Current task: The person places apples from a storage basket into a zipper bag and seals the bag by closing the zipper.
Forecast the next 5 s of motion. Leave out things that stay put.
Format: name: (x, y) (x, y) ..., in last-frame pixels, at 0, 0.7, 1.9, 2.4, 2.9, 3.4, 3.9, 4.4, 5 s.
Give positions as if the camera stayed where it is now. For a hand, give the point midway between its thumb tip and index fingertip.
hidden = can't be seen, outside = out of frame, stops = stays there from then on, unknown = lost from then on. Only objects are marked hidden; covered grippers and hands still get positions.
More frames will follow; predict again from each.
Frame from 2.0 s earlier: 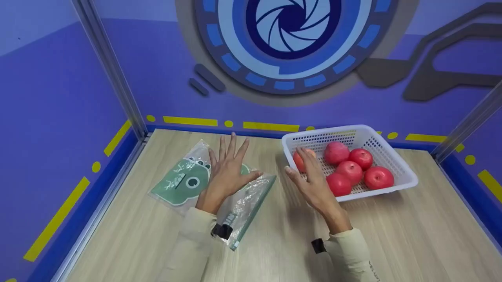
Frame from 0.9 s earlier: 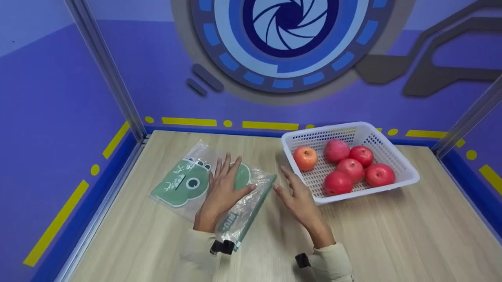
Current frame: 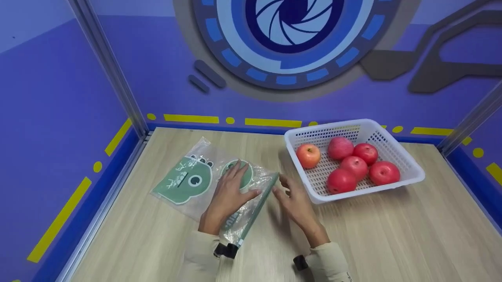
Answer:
clear zipper bag with green dinosaur print: (215, 188) (217, 189) (223, 188) (233, 180) (241, 174) (245, 170) (250, 165) (254, 163) (258, 164)
left hand: (256, 180) (260, 197) (262, 194) (257, 180) (248, 170) (241, 168) (243, 158) (239, 153) (237, 151)
right hand: (278, 184) (274, 196) (272, 191) (282, 181) (290, 175) (296, 173) (301, 168) (304, 167) (309, 163)

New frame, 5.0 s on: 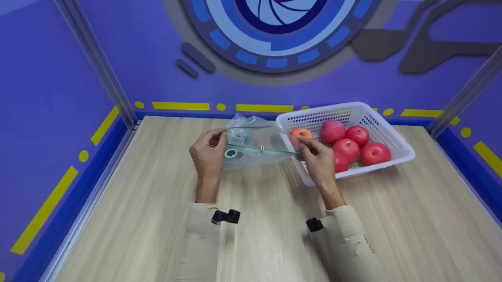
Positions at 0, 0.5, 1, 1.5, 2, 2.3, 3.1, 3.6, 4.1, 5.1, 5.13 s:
clear zipper bag with green dinosaur print: (249, 146) (249, 153) (244, 153) (241, 150) (239, 151) (239, 150) (238, 150) (238, 151) (239, 152) (241, 156) (241, 156)
orange-red apple: (301, 138) (301, 138) (301, 138) (301, 138) (301, 138) (298, 141) (301, 141) (300, 130) (293, 114) (274, 138) (274, 138)
left hand: (228, 134) (245, 139) stops
right hand: (301, 146) (297, 139) (305, 130) (309, 128) (305, 135) (303, 141) (304, 141) (303, 130) (297, 116) (275, 141) (275, 140)

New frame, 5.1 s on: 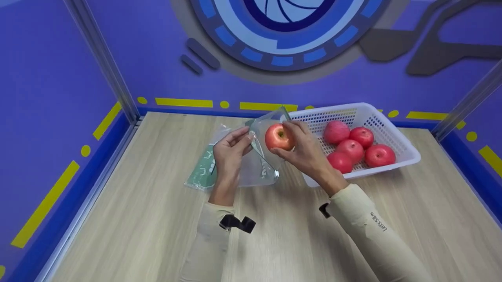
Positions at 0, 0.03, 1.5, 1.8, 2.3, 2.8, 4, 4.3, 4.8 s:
clear zipper bag with green dinosaur print: (245, 155) (245, 155) (244, 143) (254, 148) (257, 153) stops
orange-red apple: (279, 138) (279, 138) (227, 153) (233, 155) hidden hidden hidden hidden hidden
deep red apple: (340, 163) (340, 163) (340, 163) (340, 163) (340, 163) (340, 163) (328, 159) (322, 146) (321, 130)
left hand: (252, 135) (252, 134) (218, 120) (239, 128) (255, 133) (256, 133) (257, 133) (257, 133) (261, 134)
right hand: (279, 140) (280, 140) (287, 109) (300, 121) (319, 129) (334, 151) (328, 158) (327, 146) (331, 130)

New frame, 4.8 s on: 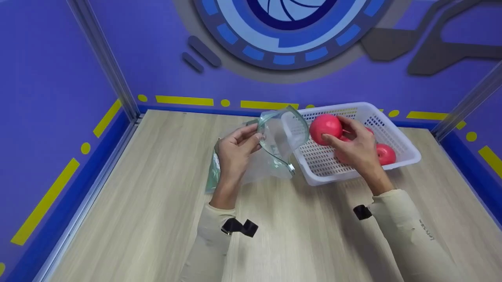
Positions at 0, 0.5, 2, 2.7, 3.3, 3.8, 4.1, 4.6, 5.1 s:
deep red apple: (325, 130) (313, 130) hidden (234, 166) hidden hidden hidden hidden hidden
left hand: (262, 133) (270, 136) (258, 130) (243, 126) (258, 131) stops
right hand: (333, 129) (321, 130) (308, 145) (309, 133) (318, 137) (341, 139) (348, 142) (352, 146) (350, 152)

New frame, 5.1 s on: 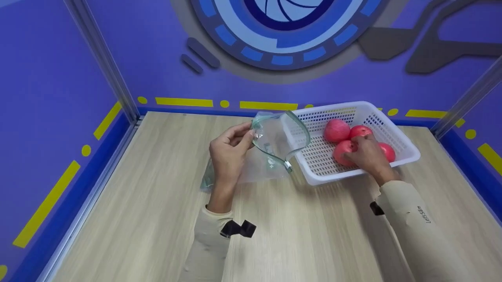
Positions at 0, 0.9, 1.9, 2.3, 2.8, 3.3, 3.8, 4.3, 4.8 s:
light red apple: (345, 153) (342, 156) (336, 138) (328, 132) (325, 126) (310, 139) (306, 145) (302, 146) (252, 172)
left hand: (255, 131) (255, 131) (255, 131) (257, 132) (263, 134) (270, 138) (274, 140) (274, 139) (271, 137)
right hand: (349, 150) (344, 153) (341, 139) (333, 135) (331, 129) (315, 141) (310, 146) (316, 145) (307, 151)

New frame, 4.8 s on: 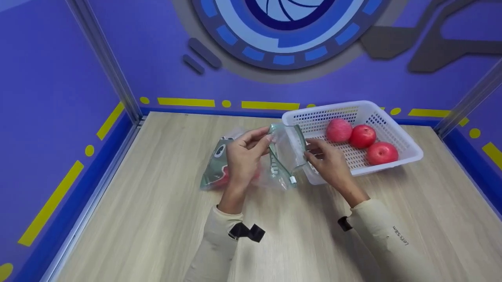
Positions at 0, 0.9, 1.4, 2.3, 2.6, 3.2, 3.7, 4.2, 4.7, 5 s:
pinkish-red apple: (339, 131) (339, 131) (339, 131) (335, 131) (335, 131) (336, 136) (335, 138) (331, 134) (323, 125) (322, 125)
left hand: (272, 136) (247, 126) (257, 130) stops
right hand: (308, 150) (309, 134) (312, 135) (338, 130) (338, 130) (340, 132) (336, 140) (331, 136) (326, 126) (327, 125)

